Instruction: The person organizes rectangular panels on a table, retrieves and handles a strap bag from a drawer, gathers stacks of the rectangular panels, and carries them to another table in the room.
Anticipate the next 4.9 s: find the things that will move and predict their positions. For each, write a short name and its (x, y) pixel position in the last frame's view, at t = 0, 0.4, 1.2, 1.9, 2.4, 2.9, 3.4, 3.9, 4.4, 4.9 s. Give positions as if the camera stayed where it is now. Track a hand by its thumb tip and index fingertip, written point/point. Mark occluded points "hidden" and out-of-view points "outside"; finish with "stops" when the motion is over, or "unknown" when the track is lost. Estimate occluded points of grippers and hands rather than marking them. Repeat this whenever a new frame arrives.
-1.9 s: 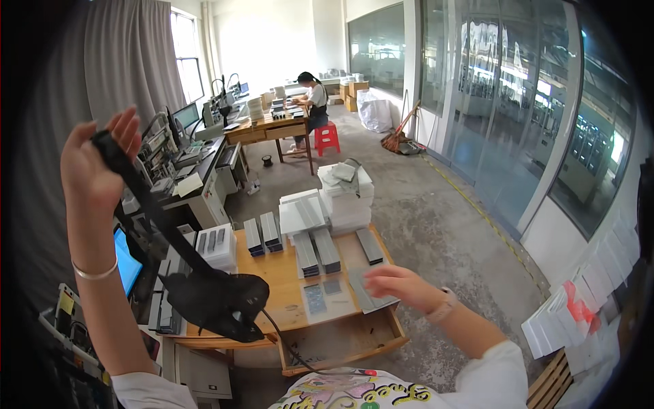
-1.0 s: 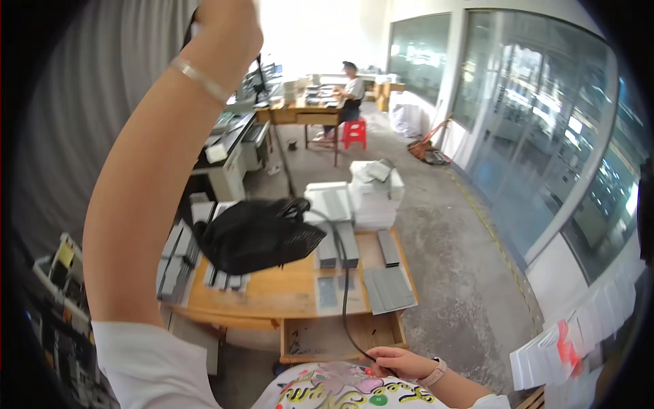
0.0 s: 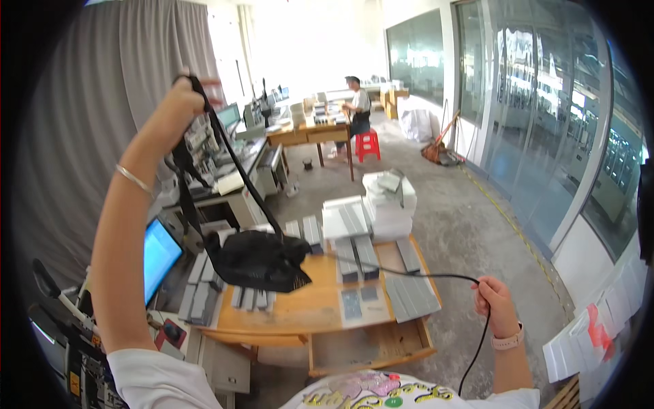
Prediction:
black strap bag: (260, 260) (249, 250) (222, 327) (222, 316) hidden hidden hidden hidden hidden hidden
black cable: (441, 276) (406, 294) (319, 328) stops
wooden drawer: (370, 347) (370, 347) (370, 347) (370, 347) (370, 347) (370, 347) (370, 347) (370, 347) (376, 324) (347, 325)
left hand: (197, 102)/(215, 85) (150, 82)/(150, 79) (128, 102)/(120, 77) (59, 199)/(55, 187) (109, 377)/(122, 363) outside outside (290, 390)/(290, 387) outside (282, 385)/(283, 379)
right hand: (480, 283)/(474, 287) (444, 310)/(435, 307) (241, 279)/(237, 272) (248, 317)/(240, 299) (286, 387)/(286, 386) (311, 389)/(306, 384) (321, 362)/(316, 361) (391, 365)/(386, 372) (383, 346)/(381, 345) (376, 348)/(374, 348)

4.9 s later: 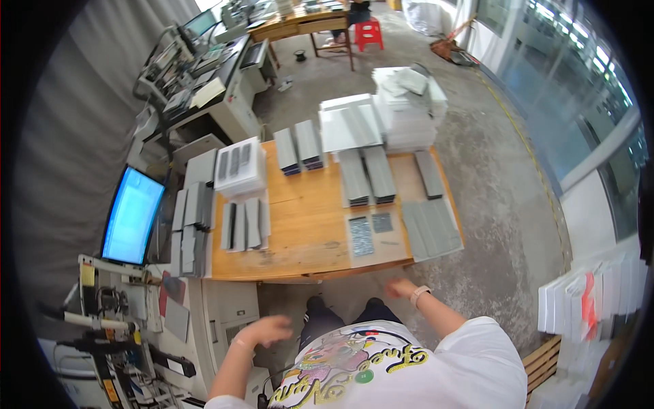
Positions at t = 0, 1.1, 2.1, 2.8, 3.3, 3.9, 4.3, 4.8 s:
black cable: (330, 315) (330, 315) (330, 315) hidden hidden (320, 332) (258, 301) (124, 319)
wooden drawer: (360, 271) hidden (330, 278) (330, 278) (330, 278) (330, 278) hidden hidden
left hand: (290, 337)/(291, 326) outside (104, 399)/(109, 404) (260, 313)/(263, 320) (292, 324)/(293, 324) (304, 344)/(307, 344) (248, 311)/(253, 312) (145, 352)/(144, 349)
right hand: (387, 280)/(385, 278) (244, 268)/(241, 261) (202, 281)/(200, 273) outside/(143, 406) (383, 311)/(386, 307) (335, 323)/(331, 325) (150, 332)/(154, 327) (204, 373)/(205, 375)

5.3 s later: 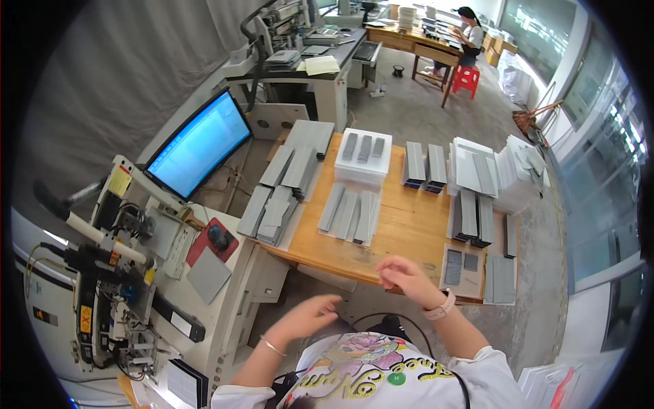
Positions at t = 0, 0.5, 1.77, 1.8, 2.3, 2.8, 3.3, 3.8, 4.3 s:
double stack of gray panels: (266, 214) (266, 214) (277, 217) (277, 216) (278, 216) stops
left hand: (333, 315)/(337, 300) (311, 284)/(317, 281) (261, 213)/(259, 199) (262, 213)/(260, 198) (274, 221)/(271, 212) stops
right hand: (386, 269)/(379, 266) (357, 281)/(351, 279) (291, 223)/(304, 222) (291, 222)/(304, 221) (292, 222)/(302, 220) (293, 223)/(304, 218) (281, 226)/(296, 220) (281, 231)/(295, 224) (286, 233)/(299, 220)

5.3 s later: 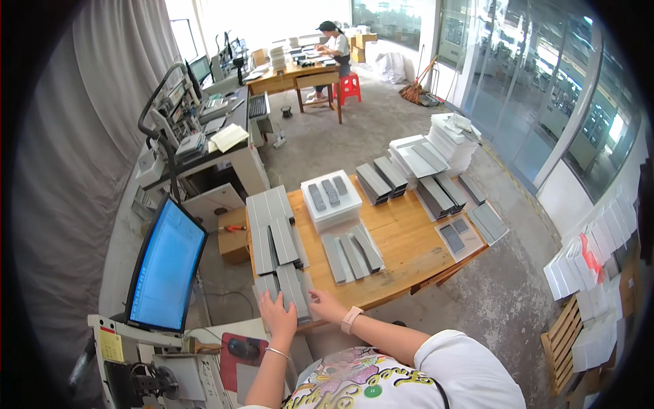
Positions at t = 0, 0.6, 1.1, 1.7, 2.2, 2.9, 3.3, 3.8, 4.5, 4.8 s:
left hand: (291, 304)/(280, 294) (316, 342)/(313, 333) (311, 336)/(299, 325) (317, 335)/(304, 324) (315, 336)/(304, 323) (315, 336)/(308, 322) (313, 337)/(306, 322) (315, 336)/(300, 322) (319, 335)/(302, 321) (323, 335)/(305, 320)
right hand: (310, 302)/(310, 289) (325, 300)/(324, 290) (321, 305)/(317, 302) (322, 306)/(316, 304) (321, 306)/(315, 304) (321, 306)/(318, 304) (322, 308)/(319, 304) (317, 291)/(314, 289) (293, 295)/(308, 297) (296, 295)/(305, 297)

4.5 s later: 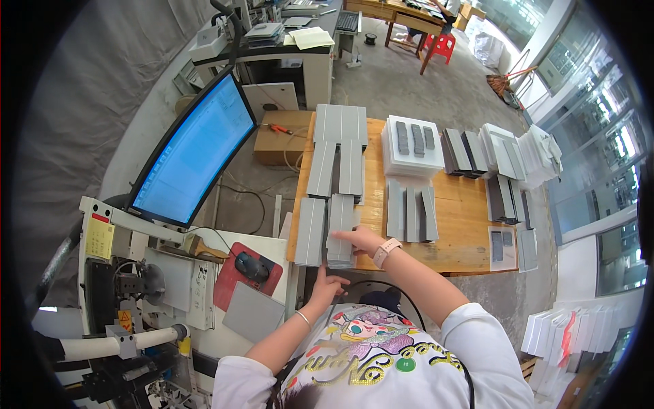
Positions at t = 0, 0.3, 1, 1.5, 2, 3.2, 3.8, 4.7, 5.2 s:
double stack of gray panels: (326, 231) (327, 232) (329, 233) (330, 232) (336, 231) (322, 232) (321, 234) (314, 241) (324, 243)
left hand: (338, 282)/(325, 260) (341, 284)/(328, 260) (342, 285)/(326, 259) (341, 286)/(326, 261) (324, 289)/(324, 279) (293, 254)/(293, 249) (289, 256)/(289, 251) (286, 265)/(286, 262) (294, 269)/(294, 263)
right hand: (333, 233)/(343, 238) (337, 234)/(341, 238) (338, 236)/(349, 246) (339, 236)/(348, 245) (374, 239)/(369, 250) (351, 252)/(352, 252) (350, 255)/(351, 253) (345, 270)/(343, 275) (355, 271)/(351, 277)

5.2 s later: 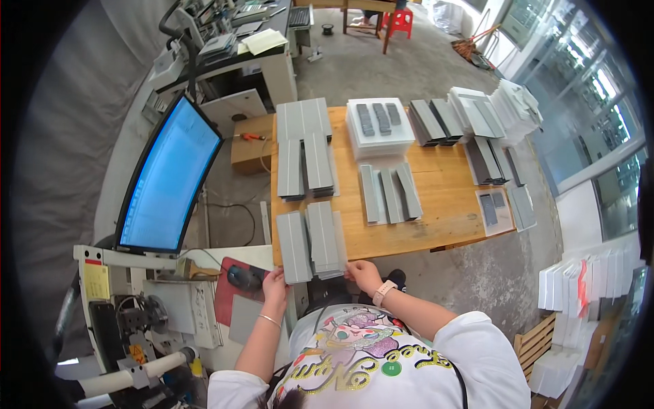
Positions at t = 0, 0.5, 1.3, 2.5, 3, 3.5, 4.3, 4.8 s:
double stack of gray panels: (310, 241) (325, 259) (324, 264) (329, 266) (424, 261) (531, 281) (564, 353) (558, 395)
left hand: (286, 273)/(286, 267) (293, 270)/(305, 269) (300, 272)/(306, 267) (310, 276)/(308, 261) (405, 260)/(396, 248) (531, 273)/(520, 268) (571, 342)/(563, 342) (563, 385)/(557, 387)
right hand: (347, 264)/(345, 270) (361, 276)/(360, 281) (353, 263)/(357, 264) (350, 275)/(354, 261) (444, 270)/(430, 262) (537, 296)/(524, 290) (557, 363)/(547, 361) (554, 402)/(547, 399)

